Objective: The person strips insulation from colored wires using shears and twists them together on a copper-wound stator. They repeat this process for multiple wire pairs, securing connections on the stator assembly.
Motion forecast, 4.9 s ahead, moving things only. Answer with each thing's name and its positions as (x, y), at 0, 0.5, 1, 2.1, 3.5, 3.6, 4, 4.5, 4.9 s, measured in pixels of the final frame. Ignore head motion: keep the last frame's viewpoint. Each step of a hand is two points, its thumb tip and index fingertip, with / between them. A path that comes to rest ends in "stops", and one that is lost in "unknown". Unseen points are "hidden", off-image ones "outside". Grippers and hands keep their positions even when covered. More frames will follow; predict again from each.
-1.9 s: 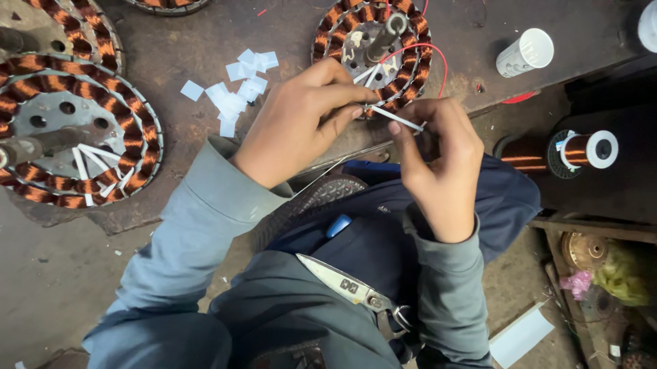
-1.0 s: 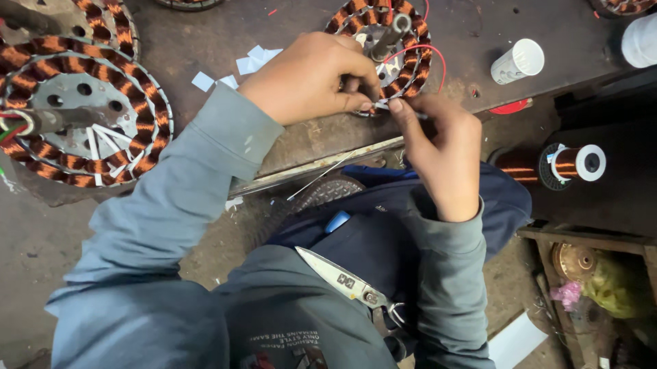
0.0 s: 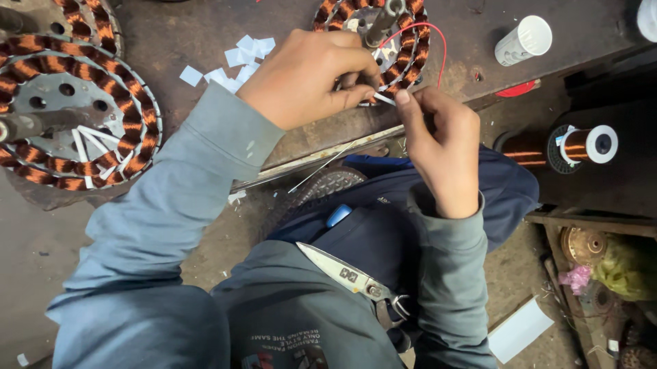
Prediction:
copper-wound stator with shaft: (371, 41) (373, 46) (371, 46) (369, 44) (365, 45) (364, 44) (391, 43) (390, 54) (388, 51)
green lead wire: hidden (394, 132) (397, 107) (383, 122) (404, 149) (385, 152) (390, 140) (410, 136) (403, 122)
white insulating sleeve: (385, 98) (379, 101) (379, 99) (354, 114) (370, 109) (363, 107) (377, 107) (386, 110) (382, 108)
left hand: (368, 96)/(370, 77) (362, 96)/(372, 77) (362, 93)/(369, 76) (347, 104)/(367, 64) (348, 106)/(361, 67) (348, 104)/(363, 66) (366, 113)/(391, 71) (370, 121)/(390, 82) (366, 131)/(387, 77)
right hand: (401, 99)/(410, 114) (399, 110)/(407, 119) (399, 105)/(408, 122) (364, 174)/(354, 146) (426, 154)/(418, 136) (412, 152)/(401, 129) (416, 135)/(420, 109) (403, 128)/(417, 136) (398, 130)/(414, 133)

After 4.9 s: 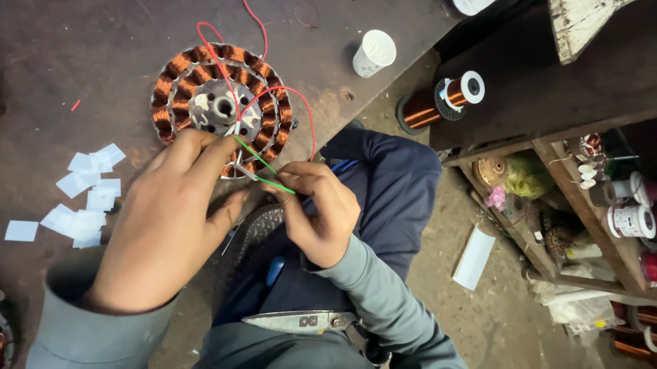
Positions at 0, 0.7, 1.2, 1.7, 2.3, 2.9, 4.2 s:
copper-wound stator with shaft: (222, 111) (195, 122) (189, 122) (191, 124) (194, 123) (199, 119) (244, 106)
green lead wire: (275, 174) (317, 170) (312, 162) (300, 176) (280, 190) (273, 192) (266, 179)
left hand: (239, 201)/(234, 140) (226, 202)/(212, 143) (225, 210)/(208, 146) (223, 205)/(208, 146) (226, 213)/(212, 146) (217, 205)/(217, 138) (243, 149)/(243, 122)
right hand: (274, 182)/(290, 182) (301, 179)/(310, 176) (292, 166)/(307, 165) (272, 180)/(289, 170) (262, 182)/(261, 171) (266, 191)/(258, 178) (278, 194)/(271, 178)

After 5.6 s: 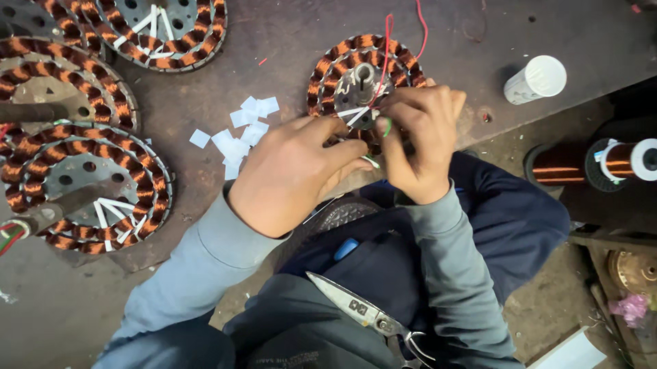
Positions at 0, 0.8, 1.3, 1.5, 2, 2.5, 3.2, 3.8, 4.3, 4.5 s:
copper-wound stator with shaft: (365, 90) (372, 97) (378, 93) (369, 92) (382, 95) (392, 99) (372, 103) (379, 102) stops
green lead wire: (387, 127) (421, 105) (423, 104) (411, 98) (406, 102) (418, 110) (407, 116) (406, 121) stops
white insulating sleeve: (370, 161) (347, 130) hidden hidden hidden hidden hidden hidden hidden hidden
left hand: (362, 172)/(362, 148) (348, 155)/(349, 141) (349, 156)/(345, 145) (338, 146)/(335, 131) (350, 123)/(341, 118) (356, 130)/(341, 124) (317, 150)/(322, 138) (333, 143)/(328, 131) (321, 151)/(333, 135) (319, 150)/(327, 137)
right hand: (382, 120)/(389, 112) (441, 105)/(447, 102) (438, 107)/(445, 104) (436, 100)/(447, 93) (428, 112)/(438, 103) (426, 122)/(433, 116) (426, 113)/(433, 106) (425, 112)/(432, 105) (422, 114)/(427, 110) (421, 113)/(426, 109)

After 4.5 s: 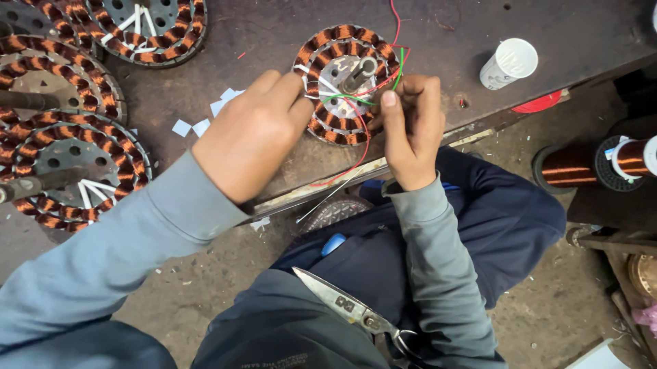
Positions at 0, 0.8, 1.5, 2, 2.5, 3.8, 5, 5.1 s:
copper-wound stator with shaft: (346, 84) (345, 81) (350, 84) (349, 85) (351, 87) (356, 97) (358, 90) (356, 88)
green lead wire: (374, 103) (372, 102) (405, 85) (402, 83) (405, 84) (422, 101) (412, 111) (411, 111)
left hand: (291, 127)/(298, 116) (312, 118)/(301, 105) (305, 126)/(304, 104) (324, 119)/(315, 97) (322, 117)/(318, 98) (319, 135)/(315, 115) (330, 113)/(332, 84) (332, 110)/(335, 78)
right hand: (391, 93)/(396, 90) (387, 91)/(393, 90) (422, 77)/(425, 77) (441, 74)/(441, 76) (452, 74)/(446, 76) (389, 96)/(400, 101) (379, 95)/(391, 87) (380, 95)/(393, 92)

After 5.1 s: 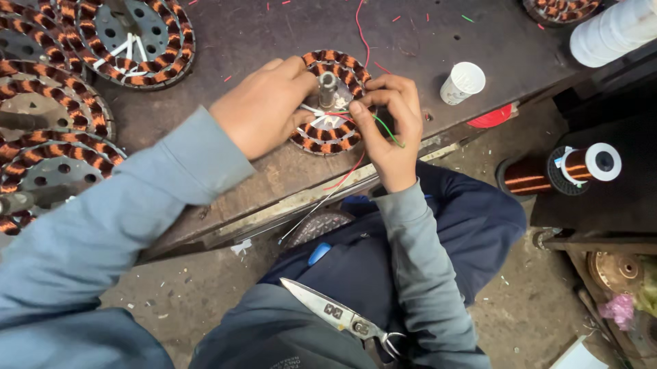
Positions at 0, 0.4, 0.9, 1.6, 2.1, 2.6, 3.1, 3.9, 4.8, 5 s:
copper-wound stator with shaft: (330, 103) (334, 101) (329, 103) (319, 100) (315, 104) (317, 104) (316, 104) (308, 102) stops
green lead wire: (380, 122) (385, 106) (375, 81) stops
red lead wire: (361, 159) (378, 127) (351, 124) (333, 159) (336, 137) (338, 121) (341, 111) (334, 123) (324, 147) (322, 150)
left hand: (310, 122)/(311, 92) (315, 119)/(316, 98) (327, 148)/(333, 137) (308, 185)/(322, 166) (293, 166)/(306, 124) (290, 173)/(309, 139) (290, 173)/(309, 138) (294, 162)/(301, 135) (297, 147)/(296, 115) (298, 148)/(296, 114)
right hand: (353, 107)/(365, 104) (412, 88)/(414, 71) (360, 136)/(367, 122) (352, 148)/(349, 135) (343, 144)/(344, 139) (339, 144)/(331, 124) (326, 129)/(334, 123) (327, 131)/(334, 124) (325, 130)/(331, 124) (326, 131)/(331, 128)

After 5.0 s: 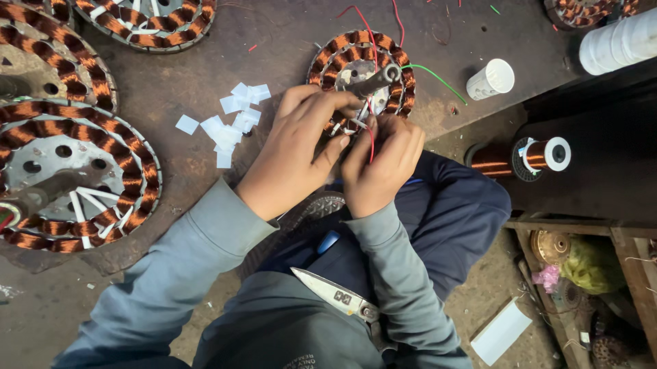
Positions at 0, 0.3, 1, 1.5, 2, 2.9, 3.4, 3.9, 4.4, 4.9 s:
red lead wire: (372, 146) (379, 128) (380, 122) (390, 124) (386, 130) (383, 130) (379, 122) (379, 132) stops
right hand: (371, 121)/(381, 119) (371, 124)/(379, 112) (372, 122)/(380, 104) (382, 113)/(392, 107) (380, 127)/(392, 113) (383, 123)/(393, 111) (379, 122)/(386, 106) (378, 130)/(385, 116) (385, 138)/(391, 127) (383, 144)/(388, 132)

